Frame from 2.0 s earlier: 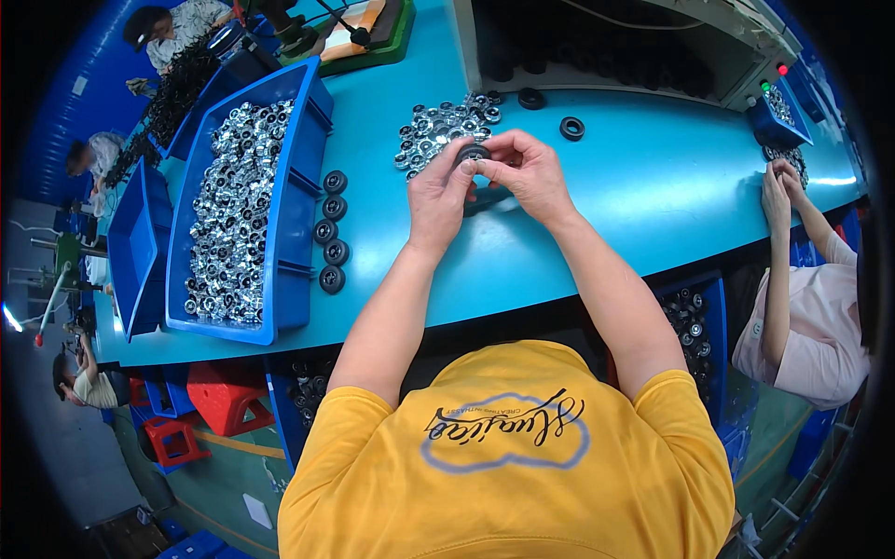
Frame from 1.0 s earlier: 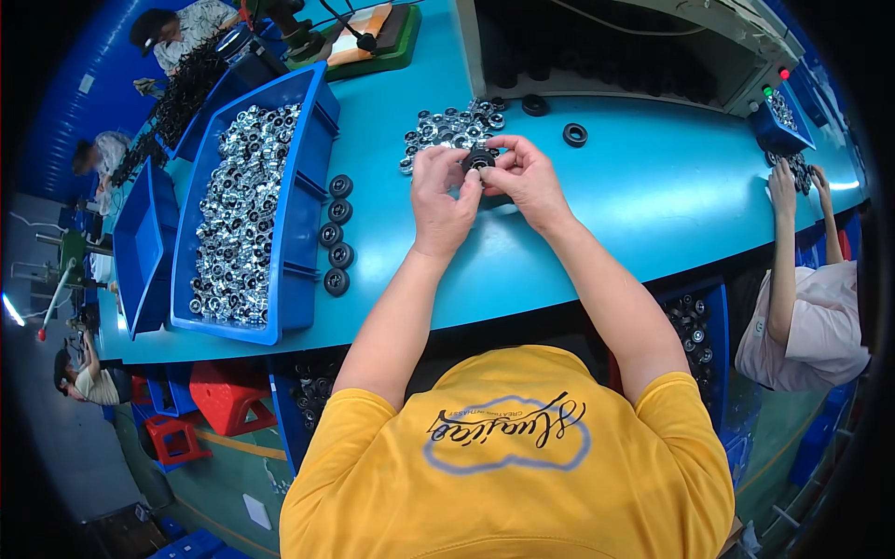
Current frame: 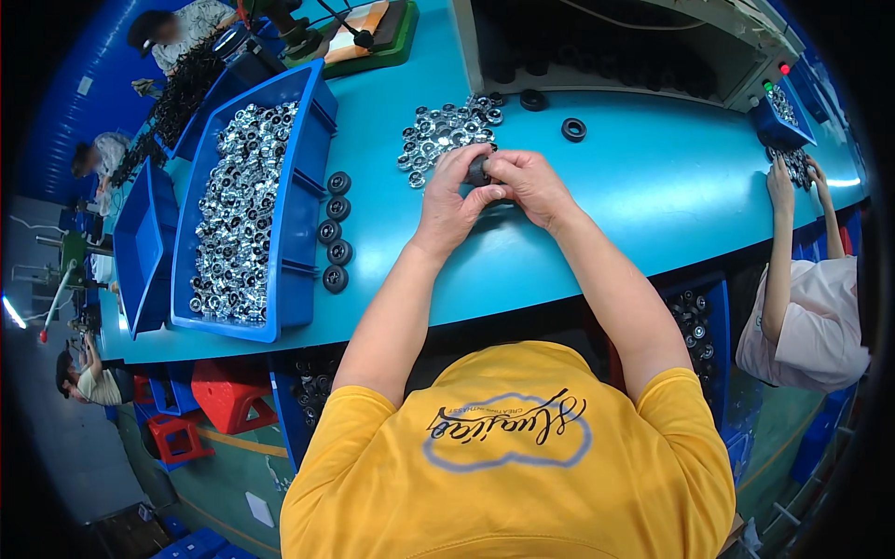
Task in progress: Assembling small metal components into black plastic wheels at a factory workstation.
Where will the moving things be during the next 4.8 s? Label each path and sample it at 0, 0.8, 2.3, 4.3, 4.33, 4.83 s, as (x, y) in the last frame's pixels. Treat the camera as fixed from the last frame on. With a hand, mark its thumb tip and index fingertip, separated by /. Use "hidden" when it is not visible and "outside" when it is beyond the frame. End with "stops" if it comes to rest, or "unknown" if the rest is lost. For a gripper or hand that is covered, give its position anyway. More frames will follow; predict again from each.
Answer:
black wheel with metal hub: (478, 170) (458, 162) (337, 160) stops
black ring-shaped wheel: (573, 129) (573, 129) hidden (519, 200) stops
left hand: (502, 190)/(484, 146) (434, 153)/(468, 146) (442, 206)/(441, 204) (510, 207)/(509, 204) (510, 207)/(509, 205) (510, 205)/(512, 197)
right hand: (487, 162)/(480, 171) (473, 185)/(466, 168) (529, 124)/(532, 132) (525, 212)/(525, 203) stops

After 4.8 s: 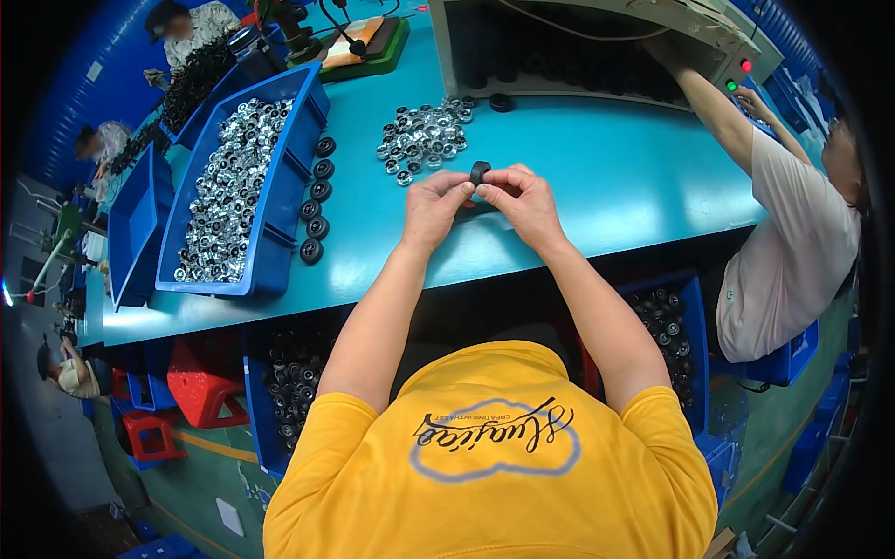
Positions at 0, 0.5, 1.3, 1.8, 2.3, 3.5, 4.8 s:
black ring-shaped wheel: (480, 173) (477, 189) (447, 171) (455, 172) (460, 171) (478, 191) (478, 191)
small silver metal hub: hidden hidden (483, 147) (470, 172) (470, 178) (478, 183) (482, 179)
left hand: (472, 187)/(475, 182) (464, 175)/(472, 158) (430, 165)/(440, 154) (446, 174)/(449, 158) (451, 177)/(454, 166) (455, 183)/(453, 167) (372, 204)/(357, 179)
right hand: (479, 194)/(486, 189) (489, 191)/(488, 187) (480, 155)/(484, 145) (466, 184)/(469, 164) (466, 188)/(474, 170) (482, 192)/(490, 173) (463, 149)/(460, 140)

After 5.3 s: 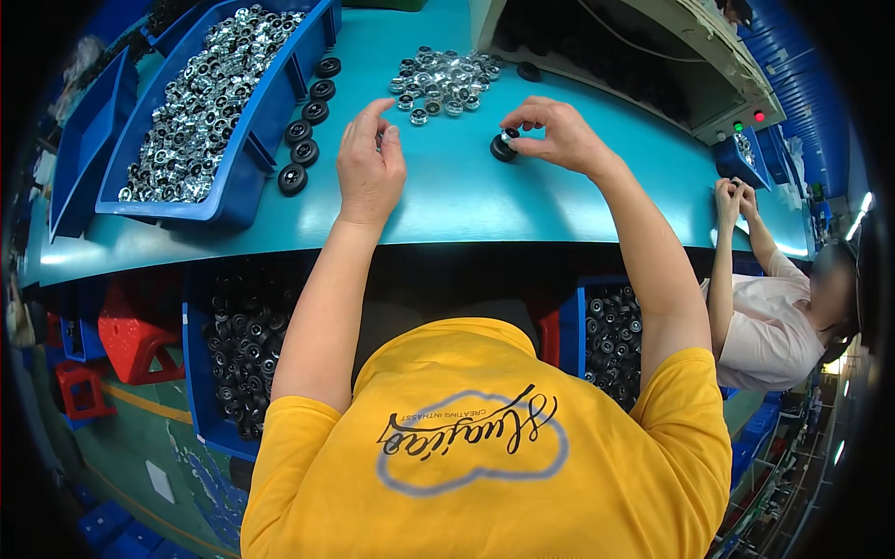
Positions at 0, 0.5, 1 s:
small silver metal hub: (510, 136) (518, 142) (542, 133)
right hand: (516, 146)/(508, 129) (521, 148)/(517, 134) (540, 143)/(536, 128)

